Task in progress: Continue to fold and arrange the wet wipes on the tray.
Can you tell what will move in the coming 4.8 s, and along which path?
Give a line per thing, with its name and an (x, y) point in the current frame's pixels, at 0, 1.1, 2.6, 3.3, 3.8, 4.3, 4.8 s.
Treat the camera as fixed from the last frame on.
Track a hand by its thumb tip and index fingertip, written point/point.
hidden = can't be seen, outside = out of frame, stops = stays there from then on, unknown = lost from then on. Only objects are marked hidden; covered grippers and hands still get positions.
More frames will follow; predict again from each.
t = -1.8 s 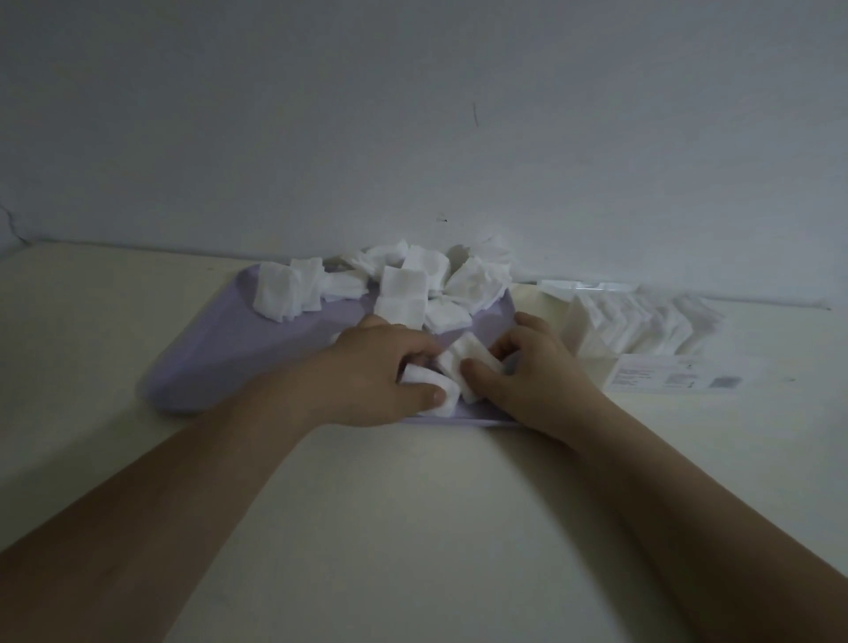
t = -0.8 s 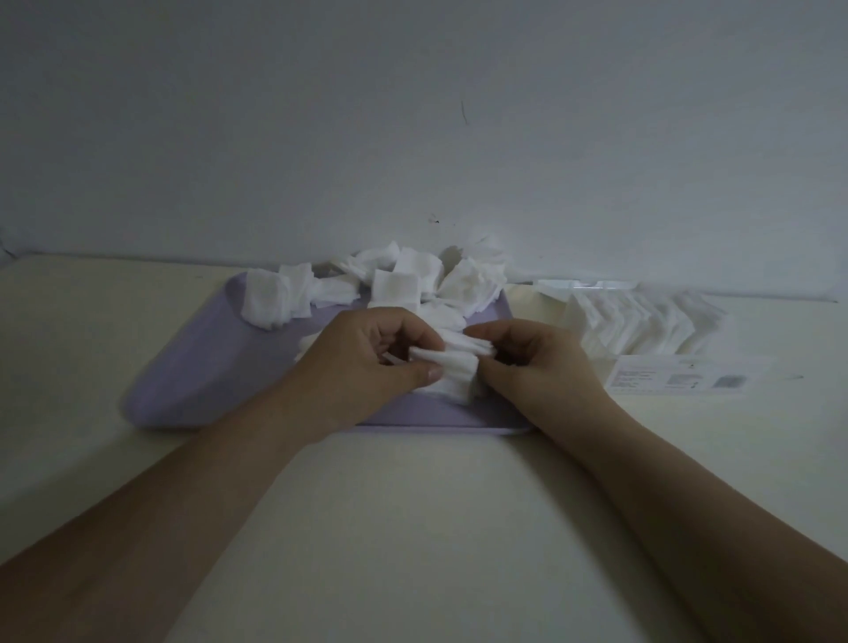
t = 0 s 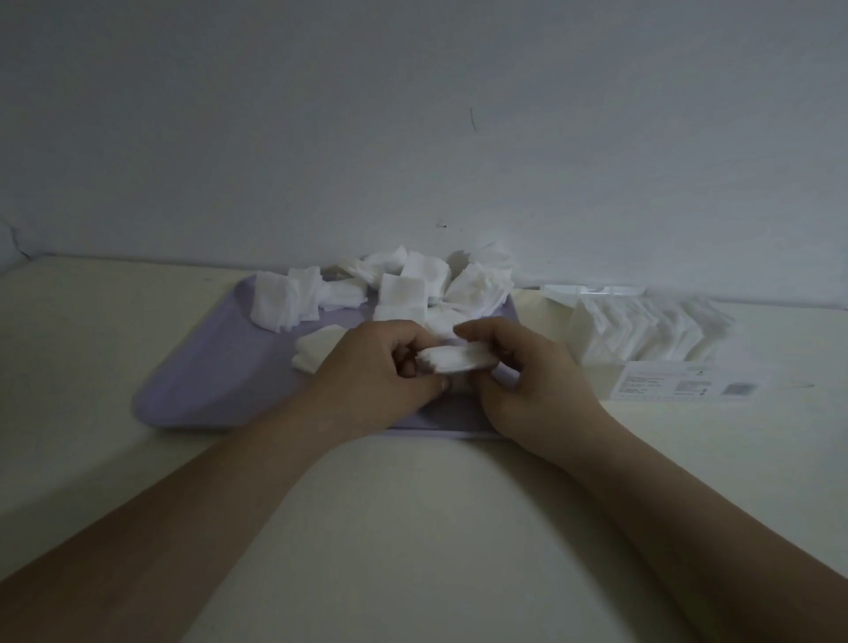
stack of folded white wipes: (458, 361) (457, 350) (480, 341) (456, 348) (494, 343) (477, 338) (457, 352)
folded white wipe: hidden (411, 332) (417, 324) (451, 356) hidden hidden hidden
folded white wipe: hidden hidden (409, 370) (407, 367) (405, 364) (443, 365) (443, 357)
left hand: (445, 382)/(444, 366) (416, 346)/(423, 325) (412, 324)/(406, 281) (453, 365)/(437, 320) (415, 370)/(387, 366) (438, 372)/(438, 356) (451, 381)/(435, 358)
right hand: (487, 371)/(457, 333) (475, 365)/(465, 324) (491, 350)/(491, 335) (459, 370)/(462, 351) (489, 356)/(506, 339) (466, 360)/(474, 340) (456, 380)/(451, 350)

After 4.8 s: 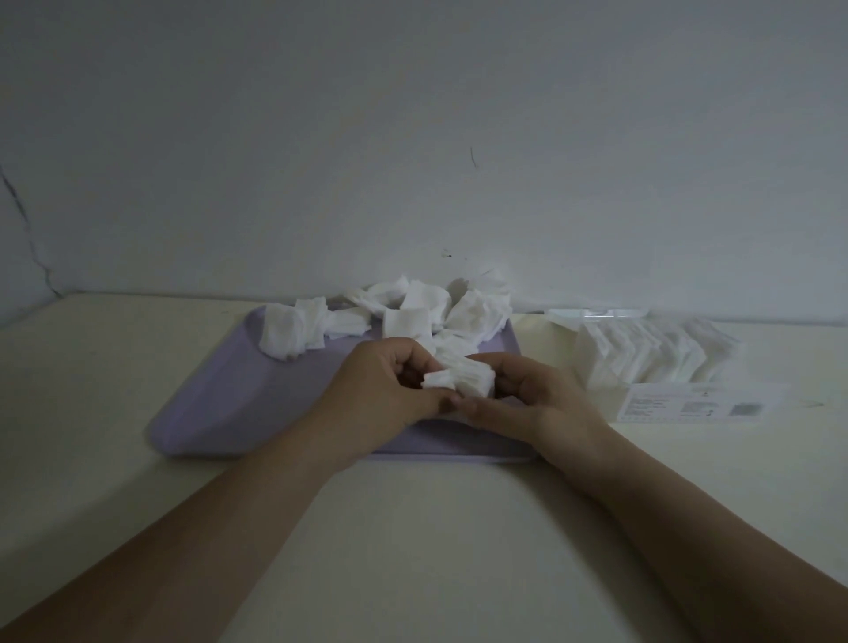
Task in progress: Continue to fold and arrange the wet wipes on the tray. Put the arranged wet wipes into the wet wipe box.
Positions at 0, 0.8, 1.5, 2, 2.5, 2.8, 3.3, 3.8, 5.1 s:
stack of folded white wipes: (464, 378) (493, 374) (467, 385) (460, 386) (466, 379) (498, 333) (747, 286) (801, 311) (663, 346)
folded white wipe: hidden (428, 396) (455, 403) (459, 394) hidden hidden hidden hidden hidden
left hand: (459, 406)/(443, 383) (436, 399)/(423, 377) (458, 413)/(443, 376) (466, 411)/(447, 352) (468, 406)/(466, 373) (490, 356)/(493, 334) (668, 315)/(680, 304) (727, 353)/(758, 327) (639, 352)/(657, 359)
right hand: (464, 405)/(458, 375) (490, 377)/(499, 352) (480, 397)/(465, 368) (463, 411)/(463, 375) (491, 414)/(477, 338) (514, 353)/(508, 316) (759, 292)/(769, 282) (793, 316)/(816, 304) (660, 344)/(680, 351)

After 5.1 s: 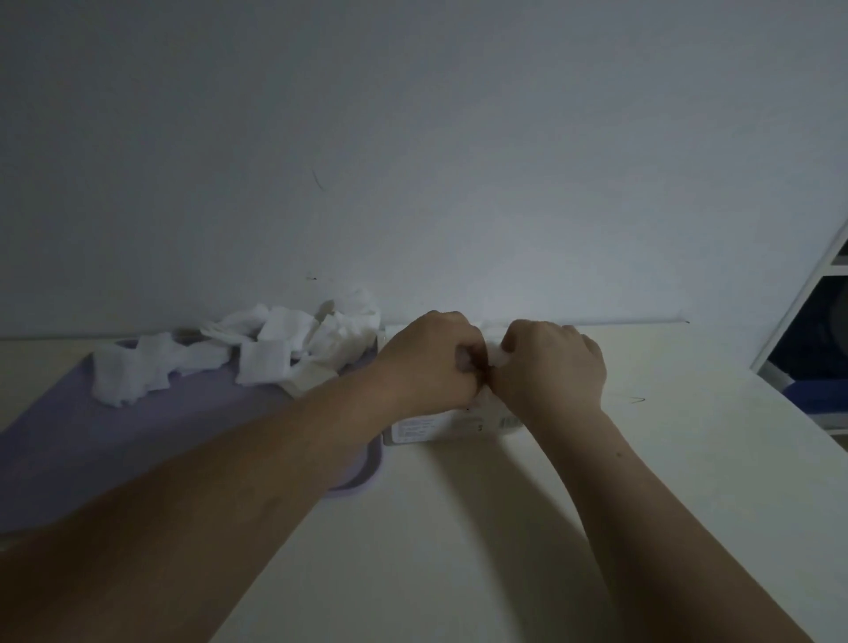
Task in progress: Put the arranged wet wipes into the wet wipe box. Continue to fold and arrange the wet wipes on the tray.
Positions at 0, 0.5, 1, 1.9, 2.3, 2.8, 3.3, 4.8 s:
stack of folded white wipes: (496, 361) (474, 369) hidden hidden hidden hidden hidden hidden
stack of folded white wipes: (307, 379) (307, 379) (307, 379) (292, 381) (310, 408) (325, 370) (296, 371) (322, 363)
folded white wipe: (264, 362) (264, 362) (264, 362) (261, 371) (257, 407) (247, 382) (279, 404) hidden
folded white wipe: (288, 329) (288, 329) (288, 329) (288, 329) (288, 329) (288, 329) (288, 329) (288, 368)
left hand: (472, 368)/(488, 375) (446, 377)/(449, 361) (447, 380)/(452, 383) (240, 406)/(260, 392) (241, 418)/(246, 377) (242, 398)/(237, 389) (259, 410)/(269, 392) (266, 392)/(307, 370)
right hand: (496, 357)/(513, 363) (508, 363)/(509, 367) (472, 373)/(471, 395) (266, 407)/(296, 423) (284, 413)/(316, 404) (296, 390)/(296, 380) (291, 387)/(271, 373) (311, 368)/(309, 350)

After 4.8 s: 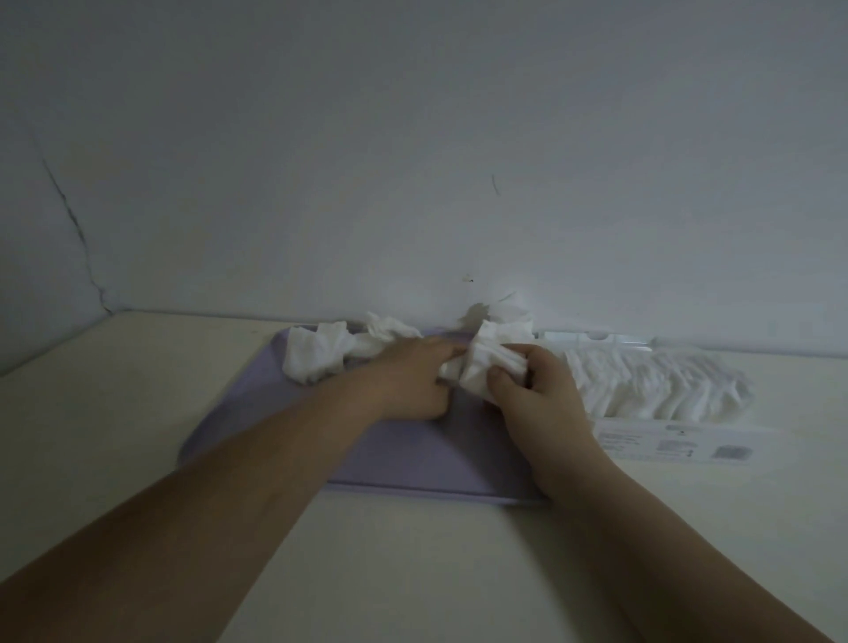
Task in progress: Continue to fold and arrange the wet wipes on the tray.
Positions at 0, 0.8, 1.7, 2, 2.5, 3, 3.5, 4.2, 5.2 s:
stack of folded white wipes: (492, 367) (482, 381) (484, 372) (484, 370) (461, 373) (464, 390) (490, 364) (496, 369) (467, 369)
folded white wipe: (452, 369) (419, 403) (433, 386) (434, 390) (457, 406) (463, 400) hidden hidden hidden
folded white wipe: hidden hidden hidden hidden hidden hidden (430, 388) (433, 385) (449, 408)
left hand: (439, 389)/(469, 373) (404, 414)/(407, 380) (429, 403)/(417, 382) (440, 398)/(430, 373) (440, 408)/(439, 378) (458, 417)/(457, 380) (411, 382)/(422, 352) (431, 411)/(427, 388) (442, 415)/(446, 397)
right hand: (493, 371)/(489, 353) (483, 382)/(477, 365) (474, 377)/(475, 363) (471, 379)/(471, 363) (466, 393)/(450, 366) (469, 419)/(454, 365) (487, 377)/(493, 341) (487, 380)/(499, 350) (484, 408)/(471, 366)

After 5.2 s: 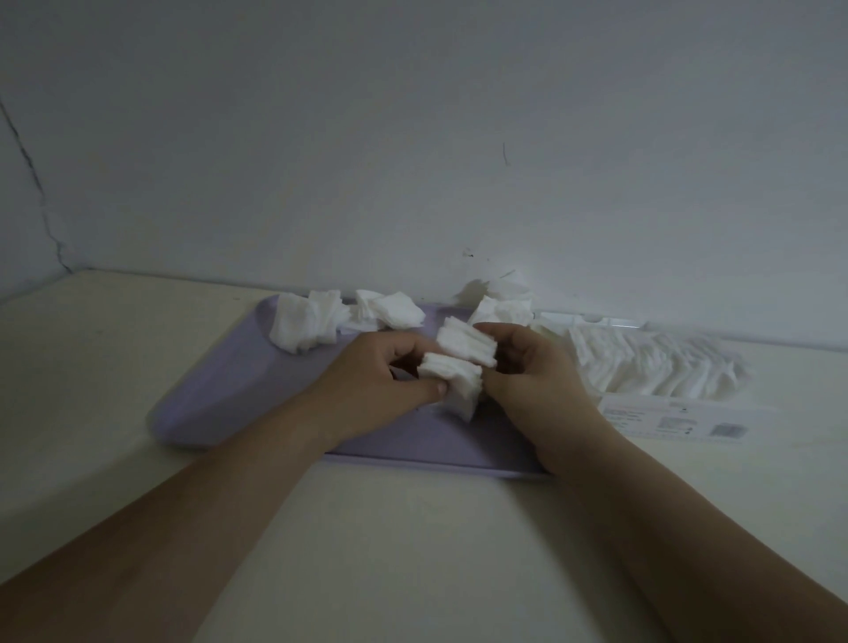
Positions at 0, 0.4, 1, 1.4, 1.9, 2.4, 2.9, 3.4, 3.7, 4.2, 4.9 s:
stack of folded white wipes: (468, 343) (457, 357) (472, 363) (481, 356) (479, 355) (479, 350) (468, 336) (454, 351) (458, 367) (462, 363) (612, 321)
folded white wipe: (399, 310) (399, 310) (399, 310) (406, 311) (416, 356) (406, 361) (452, 369) (450, 367) hidden hidden hidden
left hand: (444, 388)/(450, 369) (445, 390)/(428, 344) (467, 393)/(460, 382) (408, 361)/(408, 333) (414, 345)/(406, 339) (385, 329)/(384, 327) (440, 375)/(435, 348) (444, 380)/(420, 349) (459, 408)/(451, 356) (461, 408)/(445, 377) (577, 312)/(574, 334)
right hand: (485, 383)/(474, 340) (445, 396)/(458, 339) (474, 404)/(475, 320) (481, 367)/(498, 320) (479, 364)/(498, 318) (478, 356)/(498, 312) (473, 377)/(478, 329) (437, 386)/(458, 323) (473, 414)/(453, 333) (470, 402)/(469, 315) (624, 313)/(610, 331)

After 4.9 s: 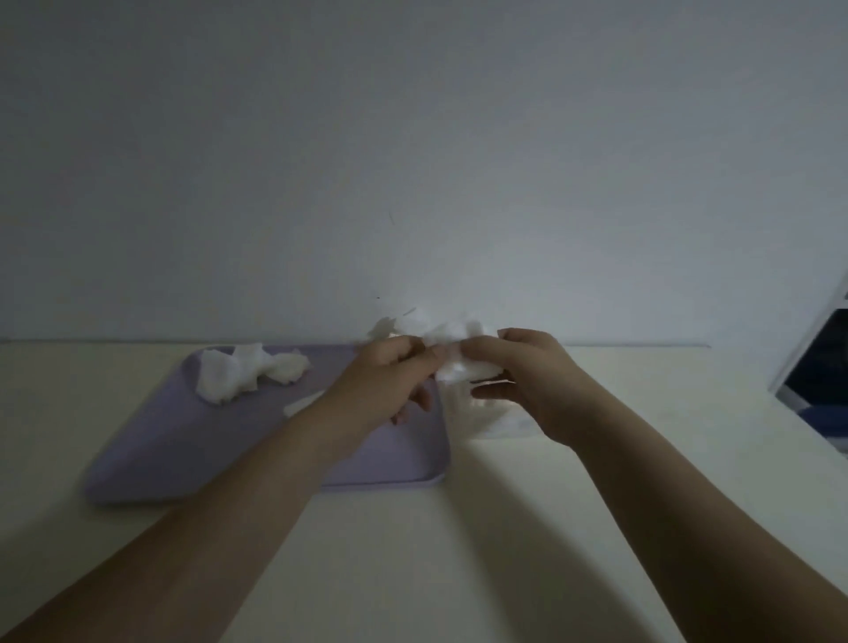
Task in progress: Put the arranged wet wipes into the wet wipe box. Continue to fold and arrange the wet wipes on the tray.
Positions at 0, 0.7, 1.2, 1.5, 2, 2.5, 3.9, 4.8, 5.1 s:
stack of folded white wipes: (464, 354) (499, 383) (475, 382) (471, 373) hidden hidden hidden hidden hidden
folded white wipe: (303, 404) (303, 404) (303, 404) (303, 404) (303, 404) (335, 411) (373, 424) (404, 405) (400, 408)
loose bunch of white wipes: (396, 351) (396, 351) (396, 351) (396, 351) (392, 356) (397, 360) (365, 382) stops
folded white wipe: hidden hidden hidden hidden hidden hidden hidden (333, 411) (314, 392)
left hand: (437, 350)/(441, 366) (480, 394)/(458, 378) (480, 393)/(463, 384) (467, 397)/(460, 388) (384, 385)/(391, 380) (333, 402)/(332, 375) (370, 440)/(369, 392) (333, 421)/(352, 402) (326, 392)/(318, 391)
right hand: (466, 349)/(467, 360) (497, 374)/(521, 375) (477, 409)/(510, 385) (477, 395)/(495, 389) (407, 343)/(399, 344) (395, 334)/(423, 323) (385, 427)/(376, 401) (407, 411)/(408, 391) (398, 417)/(402, 404)

